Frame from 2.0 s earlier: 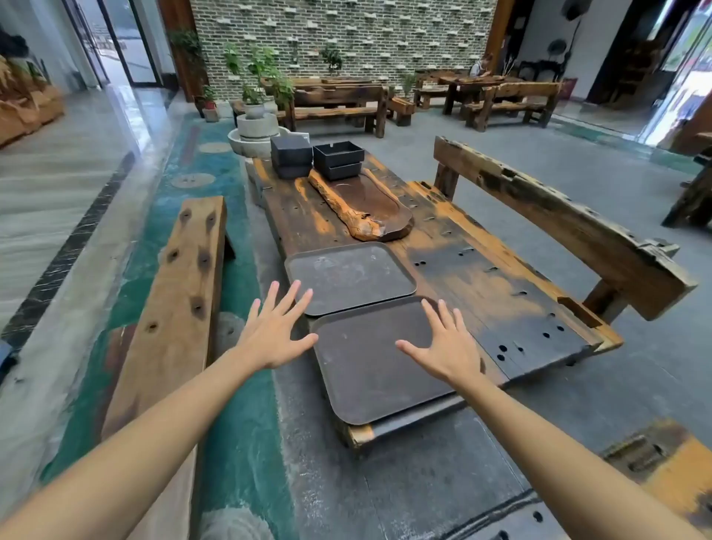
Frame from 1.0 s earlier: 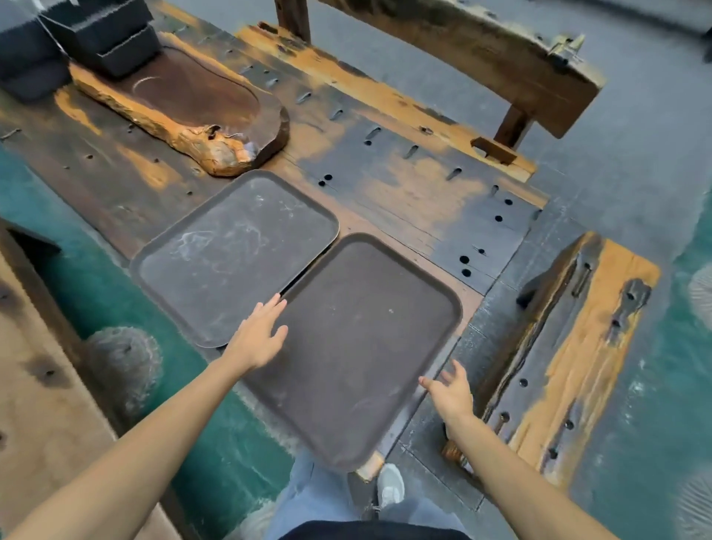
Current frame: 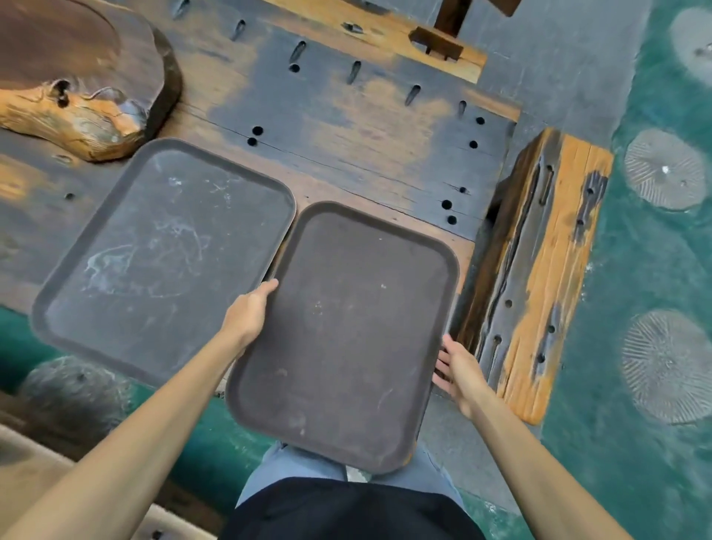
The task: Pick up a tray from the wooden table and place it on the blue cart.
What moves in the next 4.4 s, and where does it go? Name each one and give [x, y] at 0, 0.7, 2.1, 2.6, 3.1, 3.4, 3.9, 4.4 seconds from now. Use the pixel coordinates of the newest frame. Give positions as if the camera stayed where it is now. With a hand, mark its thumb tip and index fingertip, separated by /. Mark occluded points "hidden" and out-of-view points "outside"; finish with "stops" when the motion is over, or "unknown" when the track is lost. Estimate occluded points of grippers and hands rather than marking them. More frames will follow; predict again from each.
dark brown plastic tray: [349, 332] [375, 392] outside outside outside outside outside outside
left hand: [272, 280]/[274, 288] [221, 422]/[265, 402] outside outside unknown
right hand: [443, 340]/[430, 342] [490, 305]/[459, 327] outside outside outside outside outside outside

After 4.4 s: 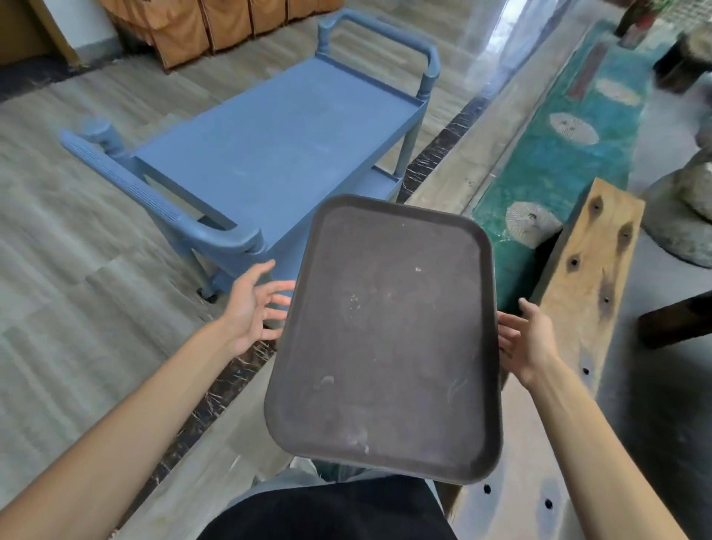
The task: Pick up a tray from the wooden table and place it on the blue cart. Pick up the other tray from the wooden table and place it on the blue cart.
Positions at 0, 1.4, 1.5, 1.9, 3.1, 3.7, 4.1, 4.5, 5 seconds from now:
dark brown plastic tray: [392, 328] [242, 132] [241, 139] [237, 144] [218, 139] hidden hidden hidden hidden
left hand: [276, 266]/[303, 290] [120, 135]/[175, 162] [121, 143]/[175, 170] [121, 153]/[171, 174] [86, 262]/[12, 266] outside outside outside unknown
right hand: [515, 303]/[486, 317] [296, 104]/[287, 124] [294, 110]/[285, 129] [293, 118]/[285, 136] [108, 204]/[81, 178] outside outside outside unknown

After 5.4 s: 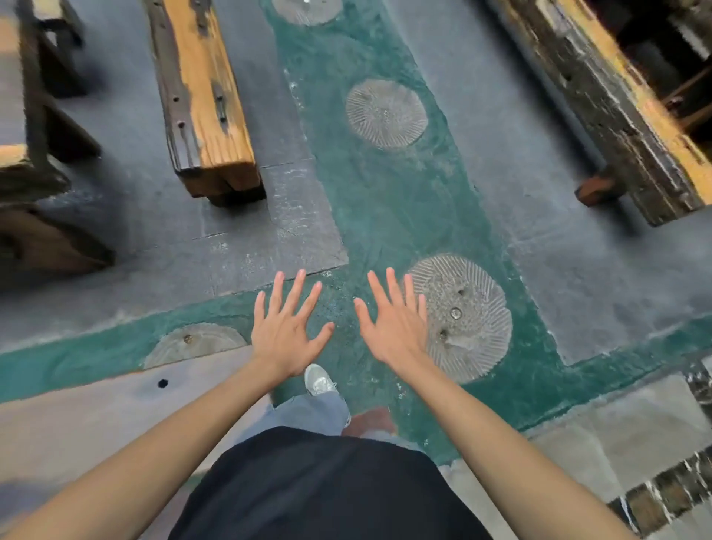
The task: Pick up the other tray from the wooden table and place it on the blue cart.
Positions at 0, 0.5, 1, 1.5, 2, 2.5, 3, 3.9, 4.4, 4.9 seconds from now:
left hand: [331, 322]/[316, 284] [207, 251]/[172, 228] [56, 186]/[2, 188] outside outside outside outside outside outside outside
right hand: [361, 298]/[375, 271] [212, 217]/[211, 189] [61, 151]/[43, 135] outside outside outside outside outside outside outside

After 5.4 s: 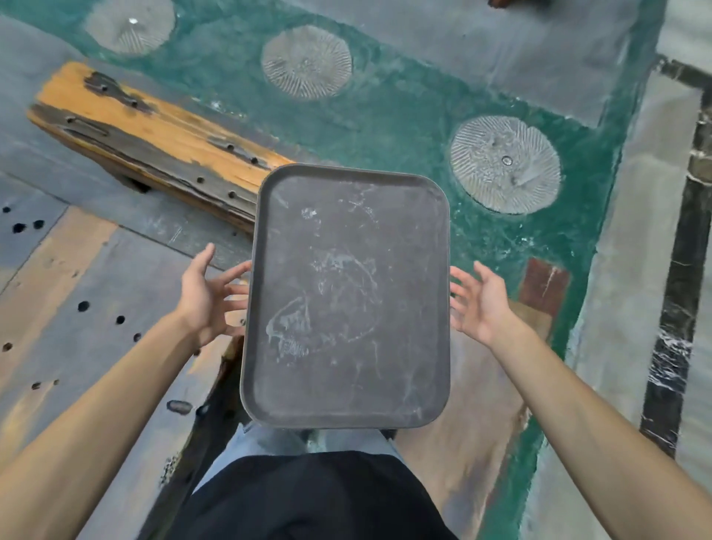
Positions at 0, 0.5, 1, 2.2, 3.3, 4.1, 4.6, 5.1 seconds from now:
gray tray with white scuffs: [348, 294] [473, 216] [569, 138] outside outside outside outside outside
left hand: [216, 247]/[258, 267] [394, 119]/[411, 160] [530, 18]/[522, 66] outside outside outside unknown
right hand: [471, 264]/[444, 270] [607, 219]/[571, 220] [703, 162]/[667, 159] outside outside outside outside unknown

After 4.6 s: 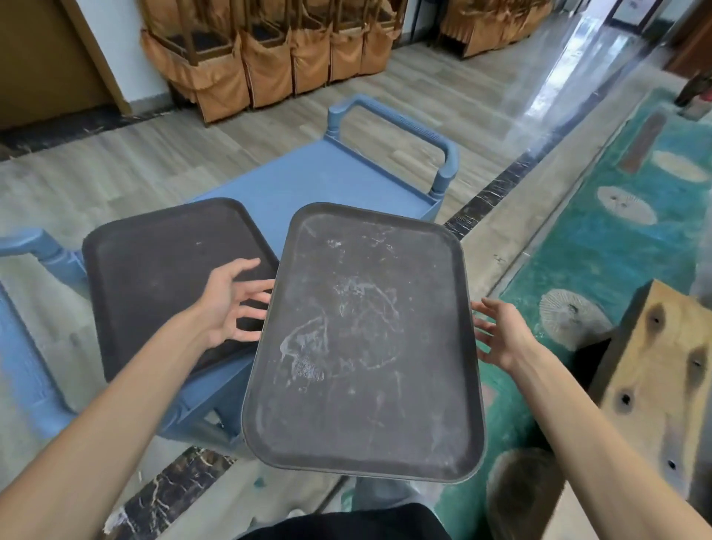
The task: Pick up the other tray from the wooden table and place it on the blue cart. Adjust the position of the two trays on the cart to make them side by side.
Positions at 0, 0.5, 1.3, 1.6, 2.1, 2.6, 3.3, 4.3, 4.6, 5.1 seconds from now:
dark brown plastic tray: [184, 284] [184, 284] [184, 284] [184, 284] [184, 284] [184, 284] [200, 295] [217, 287] stops
gray tray with white scuffs: [369, 332] [352, 215] [346, 191] stops
left hand: [259, 265]/[286, 289] [265, 171]/[287, 200] [273, 162]/[294, 189] [272, 166]/[293, 191] [272, 173]/[289, 187] [162, 177]/[195, 191] [31, 270]/[79, 285] [105, 286]/[127, 298] [249, 330]/[225, 318] [259, 351]/[258, 341]
right hand: [480, 304]/[469, 307] [419, 178]/[414, 180] [396, 152]/[388, 157] [394, 152]/[387, 156] [393, 147]/[387, 149] [324, 153]/[319, 152] [256, 213]/[250, 221] [261, 209]/[254, 216] [266, 287]/[251, 273] [292, 337]/[267, 337]

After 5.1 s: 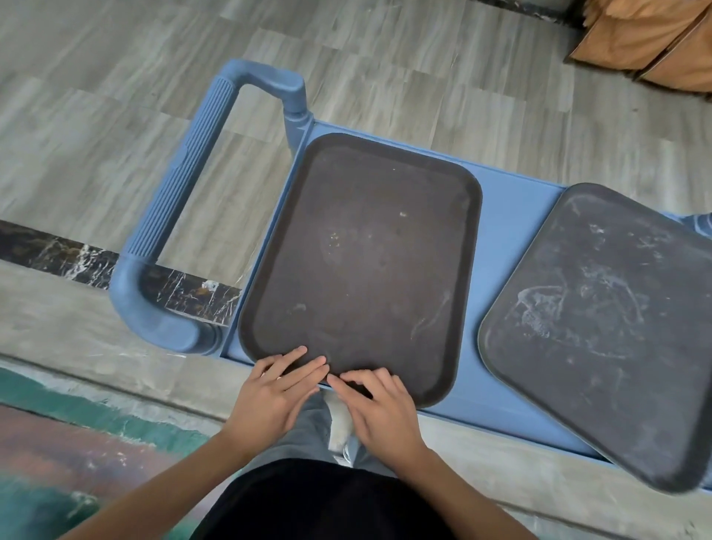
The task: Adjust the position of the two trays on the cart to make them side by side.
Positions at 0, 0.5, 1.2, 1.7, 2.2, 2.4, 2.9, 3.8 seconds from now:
dark brown plastic tray: [366, 262] [362, 262] [352, 258] stops
gray tray with white scuffs: [610, 323] [610, 323] [610, 323] [581, 322] [594, 323] [593, 318] [575, 319] [580, 316]
left hand: [310, 385]/[324, 369] [313, 392]/[325, 373] [468, 300]/[474, 274] [521, 226]/[524, 238] [551, 214]/[551, 255] [527, 219]/[533, 259] [506, 243]/[512, 277] [535, 452]/[549, 431]
right hand: [352, 401]/[332, 378] [341, 399]/[333, 380] [595, 348]/[592, 336] outside outside outside outside/[693, 305] [566, 463]/[560, 434]

